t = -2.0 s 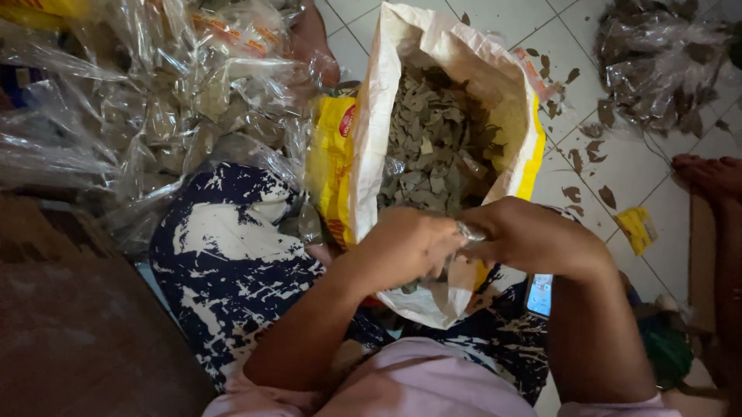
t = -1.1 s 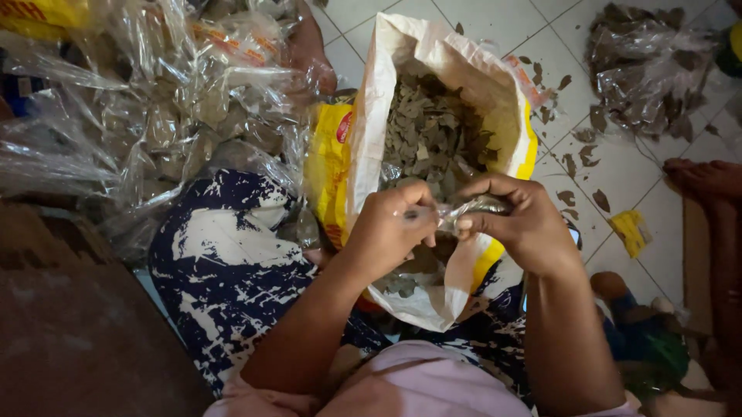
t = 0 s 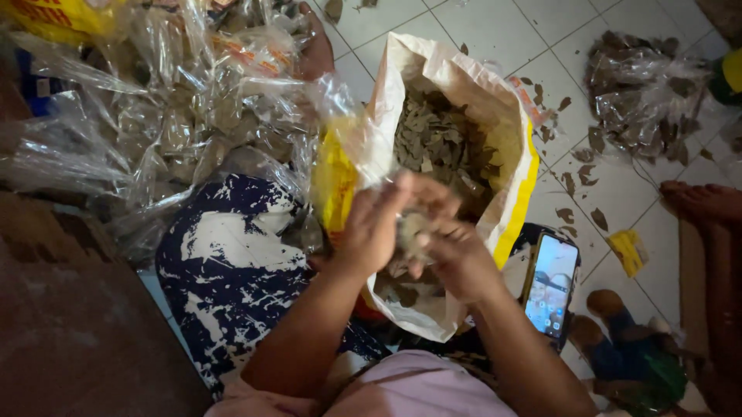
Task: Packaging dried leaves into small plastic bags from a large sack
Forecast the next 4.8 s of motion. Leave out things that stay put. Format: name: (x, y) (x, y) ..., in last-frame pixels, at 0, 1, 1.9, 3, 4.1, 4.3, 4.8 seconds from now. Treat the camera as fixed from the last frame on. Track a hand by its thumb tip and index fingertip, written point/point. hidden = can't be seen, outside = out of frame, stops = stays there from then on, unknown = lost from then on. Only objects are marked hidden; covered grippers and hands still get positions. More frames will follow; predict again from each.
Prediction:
small clear plastic bag of leaves: (410, 232) (432, 206) (432, 216) (430, 151) (450, 199) (472, 199) (340, 150)
left hand: (404, 180)/(440, 200) (411, 175)/(407, 154) (429, 231)/(431, 220) (406, 180)/(415, 192) (424, 211)/(427, 170) (443, 226)/(446, 215) (280, 132)/(248, 116)
right hand: (420, 238)/(415, 238) (400, 221)/(392, 243) (440, 216)/(435, 211) (445, 131)/(449, 139) (459, 205)/(457, 192) (482, 198)/(481, 198) (398, 197)/(401, 191)

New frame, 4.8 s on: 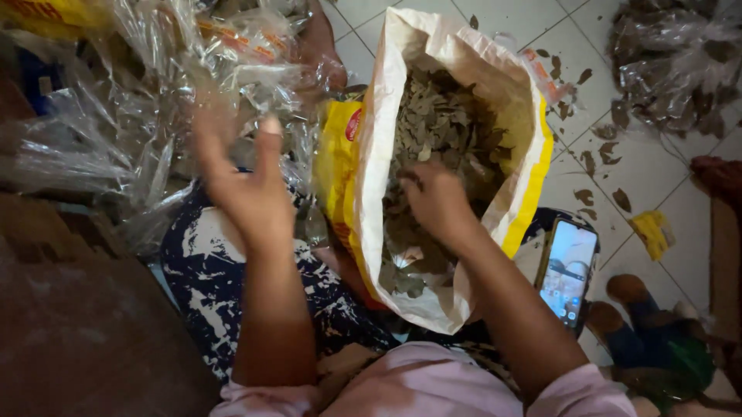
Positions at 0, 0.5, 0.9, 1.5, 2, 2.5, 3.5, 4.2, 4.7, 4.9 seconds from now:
small clear plastic bag of leaves: (341, 139) (226, 101) stops
small clear plastic bag of leaves: hidden hidden (424, 228) (423, 233) (409, 223) (471, 226) (482, 268) (465, 254) (448, 201) (417, 174)
handful of dried leaves: hidden hidden hidden hidden hidden hidden hidden hidden (452, 105) (459, 130)
left hand: (269, 123)/(233, 107) (427, 226)/(421, 219) (396, 218)/(372, 236) (429, 180)/(428, 194) (416, 172)/(436, 180) (474, 268)/(467, 287) (467, 271)/(471, 262) (467, 247)/(471, 245) (455, 210)/(454, 201) (439, 178)/(432, 160)
right hand: (403, 184)/(406, 178) (422, 253)/(436, 246) (463, 218)/(461, 223) (448, 240)/(456, 249) (434, 263)/(427, 248) (481, 214)/(481, 198) (496, 280)/(491, 252) (429, 147)/(419, 116) (443, 109)/(454, 109) (450, 125)/(467, 138)

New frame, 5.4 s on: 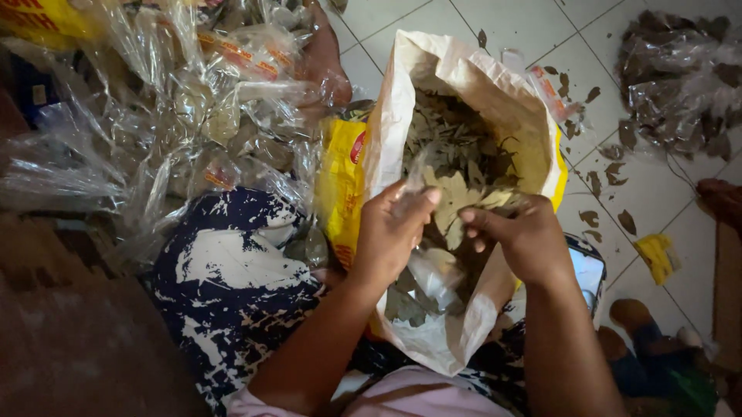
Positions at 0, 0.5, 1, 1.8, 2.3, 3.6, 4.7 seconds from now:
small clear plastic bag of leaves: (413, 191) (438, 199) (442, 200) (463, 219) (450, 202) (459, 238) (419, 219)
handful of dried leaves: (466, 203) (486, 210) (541, 182) (570, 202) (561, 184) (531, 245) hidden
left hand: (433, 196)/(431, 198) (461, 211)/(448, 217) (454, 219)/(453, 201) (457, 234)/(458, 232) (445, 210)/(449, 208) (469, 257)/(471, 238) (440, 249)/(442, 233)
right hand: (461, 216)/(468, 218) (466, 213)/(474, 215) (536, 183)/(538, 185) (556, 205)/(560, 202) (553, 188)/(558, 180) (532, 250)/(524, 233) (440, 217)/(441, 189)

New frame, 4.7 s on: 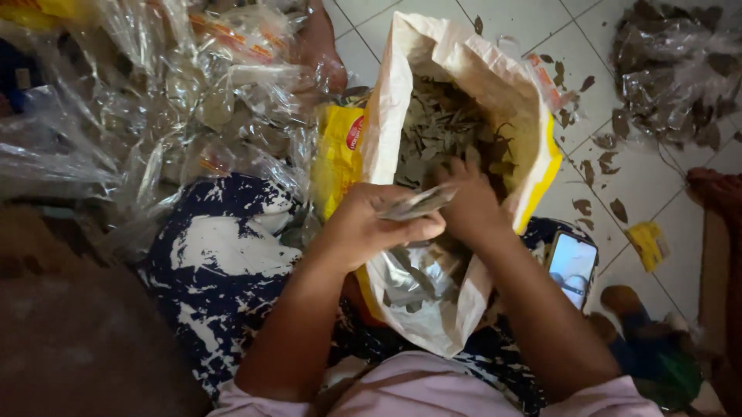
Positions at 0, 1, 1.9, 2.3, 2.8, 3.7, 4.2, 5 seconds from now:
small clear plastic bag of leaves: (417, 204) (453, 232) (459, 255) (431, 208) (444, 206) (437, 202) (455, 236) (475, 228)
dried leaf: hidden (581, 255) (496, 254) (442, 201) (446, 205) hidden hidden hidden
dried leaf: hidden hidden hidden hidden hidden (502, 197) (498, 243) hidden
left hand: (439, 235)/(441, 218) (461, 257)/(436, 253) (466, 290)/(469, 274) (426, 238)/(426, 261) (437, 225)/(454, 238) (450, 237)/(455, 229) (472, 269)/(477, 246) (464, 258)/(479, 251)
right hand: (437, 205)/(438, 176) (615, 260)/(620, 250) (503, 259)/(512, 241) (471, 204)/(465, 183) (507, 121)/(496, 154) (533, 189)/(543, 181) (517, 239)/(524, 244) (572, 219)/(554, 209)

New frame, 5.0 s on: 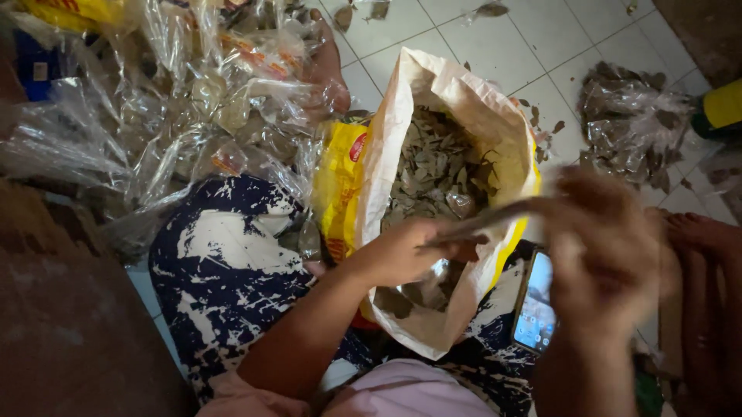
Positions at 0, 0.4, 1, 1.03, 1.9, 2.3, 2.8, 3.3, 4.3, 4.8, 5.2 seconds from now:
small clear plastic bag of leaves: (470, 226) (450, 256) (431, 232) (435, 233) (469, 238) (430, 247) (479, 224) (437, 230) (471, 227) (503, 200) (266, 95)
left hand: (457, 256)/(470, 252) (476, 276)/(486, 246) (421, 177)/(461, 163) (425, 179)/(459, 161) (465, 223)/(449, 239) (455, 218)/(464, 212) (453, 237)/(454, 256) (446, 202)/(451, 187) (456, 229)/(464, 219) (460, 227)/(459, 238) (256, 137)/(265, 120)
right hand: (550, 213)/(537, 203) (483, 262)/(474, 252) (439, 240)/(457, 208) (438, 240)/(454, 212) (459, 234)/(460, 221) (444, 247)/(435, 245) (500, 199)/(480, 196) (420, 253)/(414, 256) (472, 216)/(479, 213) (543, 170)/(531, 176) (445, 291)/(446, 274)

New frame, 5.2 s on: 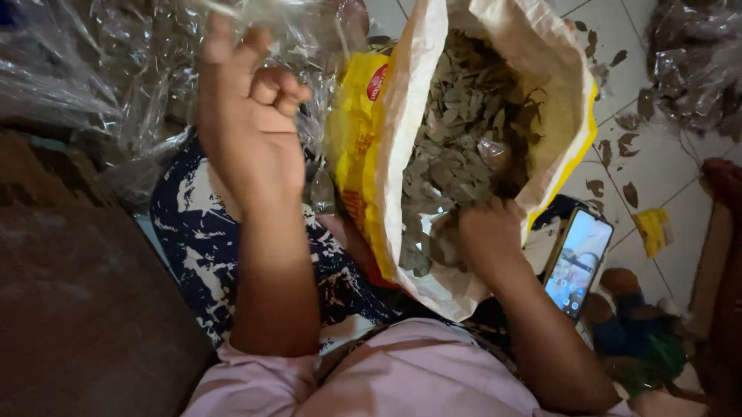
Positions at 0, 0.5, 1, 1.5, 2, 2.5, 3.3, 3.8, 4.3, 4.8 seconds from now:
small clear plastic bag of leaves: (261, 12) (250, 27) stops
small clear plastic bag: hidden (471, 202) (480, 187) (440, 236) (470, 166) (483, 198) (492, 236) (498, 258) (490, 212) (461, 136)
left hand: (240, 66)/(251, 42) (479, 199)/(452, 243) (497, 189)/(504, 174) (477, 171)/(491, 170) (502, 204)/(475, 228) (509, 217)/(511, 208) (547, 335)/(550, 329) (504, 256)/(512, 243) (494, 220)/(500, 207) (479, 155)/(474, 132)
right hand: (466, 248)/(468, 231) (489, 207)/(494, 210) (433, 278)/(440, 286) (442, 282)/(444, 299) (501, 196)/(494, 162) (515, 181)/(519, 203) (560, 357)/(568, 371) (451, 76)/(453, 66) (452, 92)/(446, 84) (498, 136)/(501, 127)

